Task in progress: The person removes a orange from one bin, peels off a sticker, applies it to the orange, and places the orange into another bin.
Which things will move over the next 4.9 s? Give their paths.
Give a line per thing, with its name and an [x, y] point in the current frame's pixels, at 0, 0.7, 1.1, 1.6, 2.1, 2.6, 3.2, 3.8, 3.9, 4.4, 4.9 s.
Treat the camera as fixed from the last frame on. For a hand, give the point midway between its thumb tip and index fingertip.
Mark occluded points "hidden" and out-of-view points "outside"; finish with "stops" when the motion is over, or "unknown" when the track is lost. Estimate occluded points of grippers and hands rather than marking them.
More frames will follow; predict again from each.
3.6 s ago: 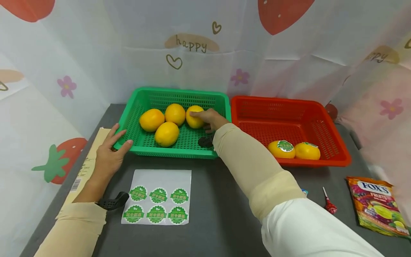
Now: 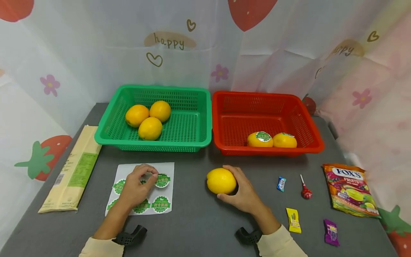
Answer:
round green and white sticker: [162, 181] [207, 179] [222, 180] stops
left hand: [160, 170] [202, 169] [216, 170] [218, 169] [222, 176] [223, 176] [217, 169] [219, 172] [218, 171] [217, 171] [219, 174]
right hand: [217, 177] [218, 177] [217, 177] [218, 177] [218, 176] [221, 174] [223, 171] stops

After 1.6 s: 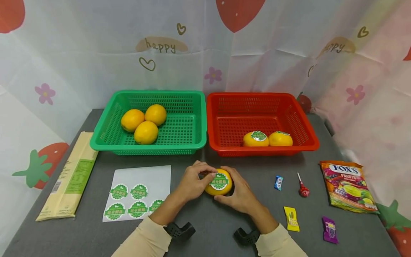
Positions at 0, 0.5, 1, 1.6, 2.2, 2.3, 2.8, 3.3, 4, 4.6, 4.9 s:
left hand: [213, 170] [218, 177] [219, 177] [213, 170] [216, 173] [214, 172] [213, 172] [216, 175] [219, 174] [218, 178] [219, 180]
right hand: [215, 178] [215, 177] [218, 175] [218, 172] [220, 170] [219, 171] [220, 169] [219, 170] [222, 169] [286, 136] [293, 140]

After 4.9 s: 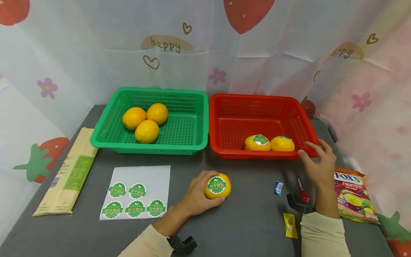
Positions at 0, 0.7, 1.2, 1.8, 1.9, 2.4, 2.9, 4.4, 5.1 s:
orange: [218, 186] [222, 157] [234, 131] [236, 142] [236, 143] [233, 144] stops
round green and white sticker: [216, 185] [219, 154] [233, 126] [238, 140] [238, 140] [235, 141] stops
left hand: [218, 182] [224, 154] [234, 129] [236, 140] [236, 141] [235, 137] [197, 118] [111, 132] [112, 132]
right hand: [295, 145] [299, 146] [299, 147] [299, 148] [299, 148] [300, 147] [299, 147] [300, 146] [315, 135]

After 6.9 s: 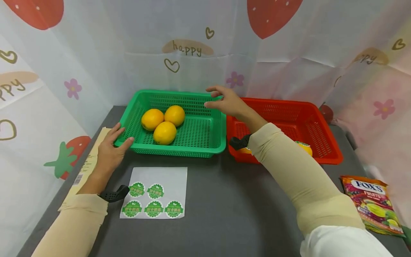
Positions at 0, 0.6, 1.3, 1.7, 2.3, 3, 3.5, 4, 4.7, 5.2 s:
orange: [175, 116] [175, 116] [176, 118] [176, 118] [181, 120] [206, 124] [227, 161] [233, 184] [232, 191] [232, 190]
left hand: [132, 132] [131, 133] [131, 134] [131, 134] [131, 134] [132, 132] [132, 132] [132, 132] [127, 136] [152, 167]
right hand: [203, 100] [184, 110] [178, 113] [176, 114] [180, 118] [205, 123] [225, 157] [231, 178] [229, 184] [229, 184]

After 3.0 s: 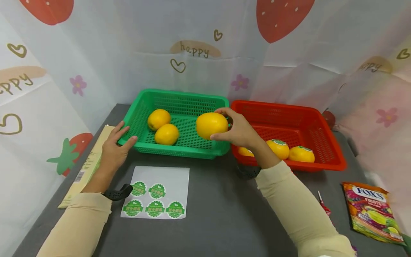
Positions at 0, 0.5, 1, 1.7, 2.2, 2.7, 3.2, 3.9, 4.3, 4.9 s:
orange: [212, 126] [231, 163] [237, 186] [235, 193] stops
round green and white sticker: [157, 191] [157, 191] [157, 191] [157, 191] [157, 191] [157, 191] [157, 191] [158, 185] [167, 174] [210, 181]
left hand: [136, 131] [136, 131] [136, 131] [132, 135] [155, 166] [158, 175] [160, 180] [156, 174] [164, 164] [204, 170]
right hand: [210, 124] [230, 159] [234, 181] [232, 186] stops

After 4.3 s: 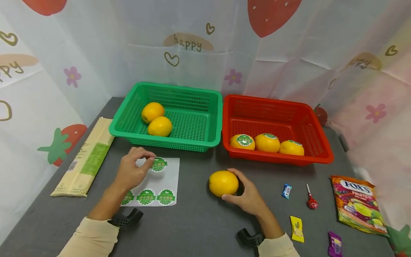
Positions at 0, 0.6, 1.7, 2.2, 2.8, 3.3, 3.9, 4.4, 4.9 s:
round green and white sticker: [158, 164] [198, 171] [228, 183] stops
left hand: [156, 156] [194, 161] [223, 171] [223, 171] [224, 171] [222, 177] [222, 178] [218, 175] [217, 175]
right hand: [221, 178] [222, 178] [222, 178] [222, 176] [223, 172] [223, 172] [224, 172] [222, 175] [226, 170]

